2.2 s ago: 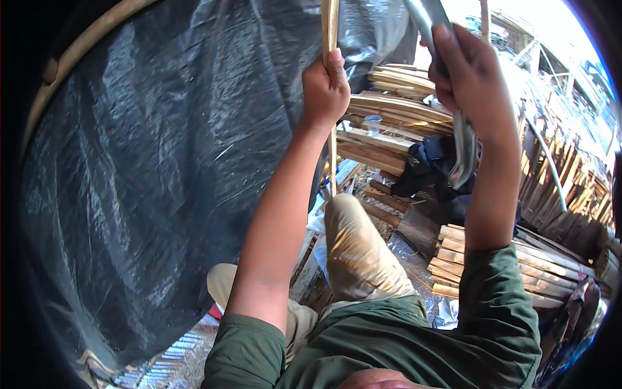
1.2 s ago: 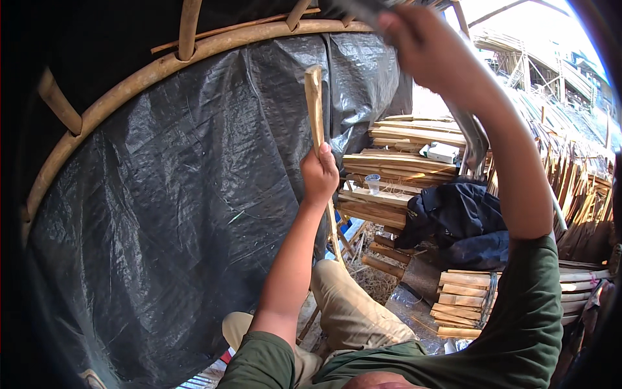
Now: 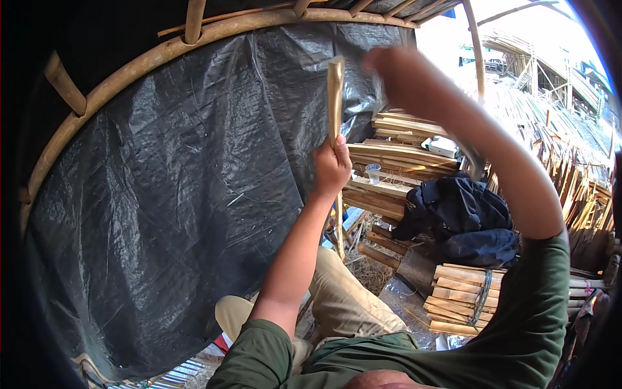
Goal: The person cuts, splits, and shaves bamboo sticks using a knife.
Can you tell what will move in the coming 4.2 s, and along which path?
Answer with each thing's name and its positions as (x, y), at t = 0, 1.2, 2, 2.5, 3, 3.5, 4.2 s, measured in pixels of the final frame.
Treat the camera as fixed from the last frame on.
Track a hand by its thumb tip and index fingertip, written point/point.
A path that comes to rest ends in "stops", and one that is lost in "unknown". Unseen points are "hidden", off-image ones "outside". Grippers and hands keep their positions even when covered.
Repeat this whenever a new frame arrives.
machete with metal handle: (379, 66) (358, 58) (466, 52) (369, 54) (371, 62) (363, 63) (362, 52)
long pale bamboo strip: (336, 160) (336, 154) (349, 152) (345, 156) (348, 155) (342, 157) (340, 157)
left hand: (340, 138)/(342, 146) (341, 134)/(343, 141) (349, 138)/(352, 144) (351, 149)/(353, 156) (348, 148)/(349, 154) stops
right hand: (381, 66)/(380, 60) (367, 66)/(383, 72) outside/(427, 3) (372, 59)/(394, 75) (384, 53)/(390, 58) (361, 61)/(383, 77) (362, 50)/(383, 55)

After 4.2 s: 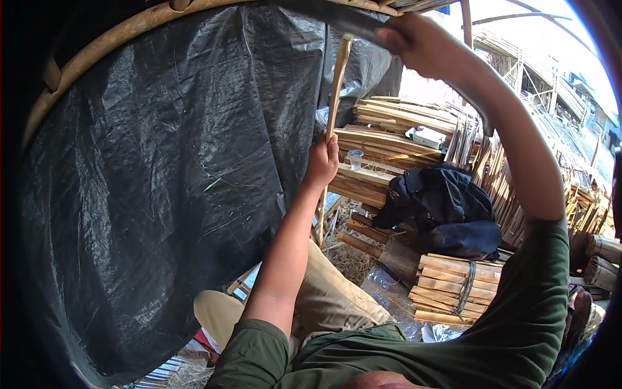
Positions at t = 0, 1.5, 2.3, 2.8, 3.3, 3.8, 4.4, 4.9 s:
machete with metal handle: (374, 31) (359, 40) (357, 47) (372, 54) (383, 60) (311, 31) (307, 27) (297, 34)
long pale bamboo strip: (328, 141) (324, 140) (322, 137) (322, 141) (328, 141) (299, 148) (271, 132) (271, 132)
left hand: (335, 136)/(336, 142) (331, 143)/(331, 145) (328, 144)/(327, 146) (328, 158)/(327, 161) (331, 158)/(331, 164) (305, 163)/(310, 168) (248, 6)/(239, 29) (247, 7)/(238, 33)
right hand: (377, 29)/(394, 38) (369, 49)/(380, 60) (364, 57)/(374, 64) (379, 70)/(391, 78) (394, 65)/(409, 94) (327, 25)/(386, 47) (319, 19)/(365, 38) (310, 36)/(355, 46)

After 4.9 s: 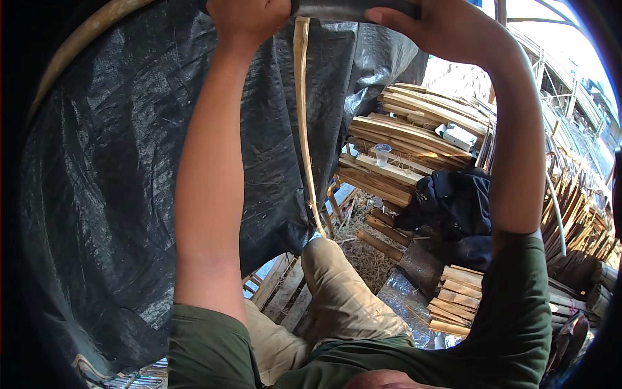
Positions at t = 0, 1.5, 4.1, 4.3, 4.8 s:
machete with metal handle: (350, 9) (320, 22) (446, 173) (458, 152) (451, 141)
long pale bamboo strip: (304, 141) (304, 141) (427, 173) (428, 158) (430, 152)
left hand: outside/(264, 2) outside/(216, 24) unknown
right hand: (372, 14)/(428, 38) (357, 29)/(420, 54) (413, 174)/(408, 181) (436, 144)/(432, 156) (437, 138)/(439, 148)

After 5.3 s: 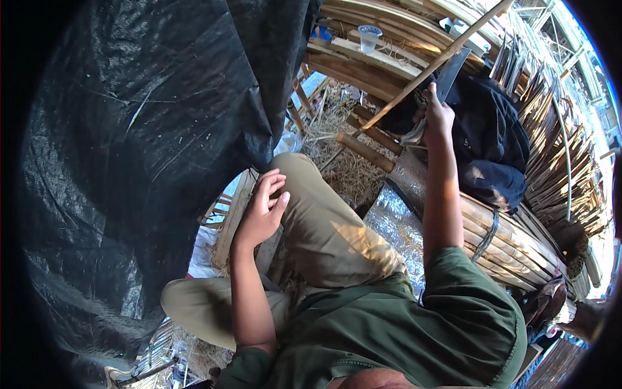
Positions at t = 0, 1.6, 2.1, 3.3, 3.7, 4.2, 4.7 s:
machete with metal handle: (442, 86) (287, 136) (291, 139) (224, 225) (241, 224) (238, 232) (238, 224)
long pale bamboo strip: (428, 72) (433, 122) stops
thin brown bamboo stick: hidden (337, 264) (337, 264) (337, 264) (337, 264) (337, 264) (338, 298)
left hand: (287, 195)/(281, 175) (290, 169)/(292, 170) (296, 175)/(298, 174) (219, 283)/(223, 282) (276, 267)/(281, 271) (307, 288)/(306, 289) (320, 300)/(318, 304)
right hand: (429, 83)/(422, 96) (327, 199)/(329, 199) (292, 155)/(286, 175) (233, 236)/(240, 239) (245, 236)/(256, 243) (260, 242)/(260, 240) (249, 239)/(256, 235)

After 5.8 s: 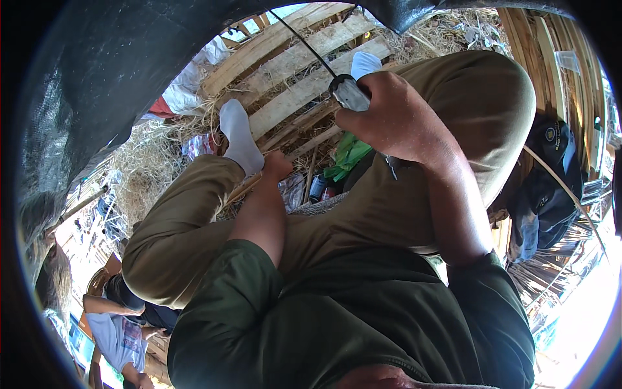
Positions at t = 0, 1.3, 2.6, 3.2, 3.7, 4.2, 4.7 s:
machete with metal handle: (332, 76) (471, 99) (409, 100) (363, 107) (381, 108) (374, 101) (365, 101)
thin brown bamboo stick: (287, 159) (291, 128) (278, 137) (271, 147) (306, 163) (300, 175) (298, 177)
left hand: (288, 164)/(283, 160) (288, 138)/(284, 128) (292, 123)/(282, 124) (295, 130)/(281, 132) (299, 169)/(295, 166) (293, 163)/(287, 158) (297, 168)/(292, 162)
right hand: (348, 113)/(357, 104) (462, 126)/(458, 132) (405, 124)/(406, 132) (377, 132)/(381, 139) (385, 127)/(385, 139) (380, 131)/(376, 133) (366, 119)/(370, 136)

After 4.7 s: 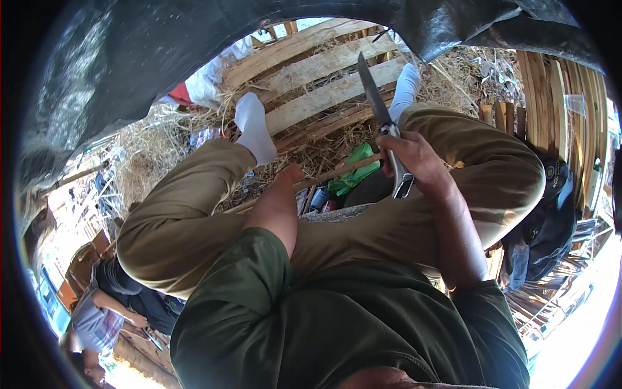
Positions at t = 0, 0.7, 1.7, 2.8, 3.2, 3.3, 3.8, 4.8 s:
machete with metal handle: (385, 122) (432, 114) (428, 121) (492, 120) (502, 106) (495, 91) (469, 69) (468, 81)
thin brown bamboo stick: (301, 185) (338, 176) stops
black plastic tarp: (136, 53) (136, 53) outside outside outside outside outside outside
left hand: (302, 176)/(297, 169) (373, 38)/(389, 40) (392, 10)/outside (430, 69)/(436, 62) outside outside (409, 15)/(407, 12) (370, 21)/(369, 14)
right hand: (383, 138)/(384, 154) (417, 118)/(411, 125) (419, 115)/(409, 121) (487, 117)/(482, 126) (502, 128)/(504, 130) (498, 115)/(500, 113) (472, 87)/(470, 87) (472, 102)/(473, 99)

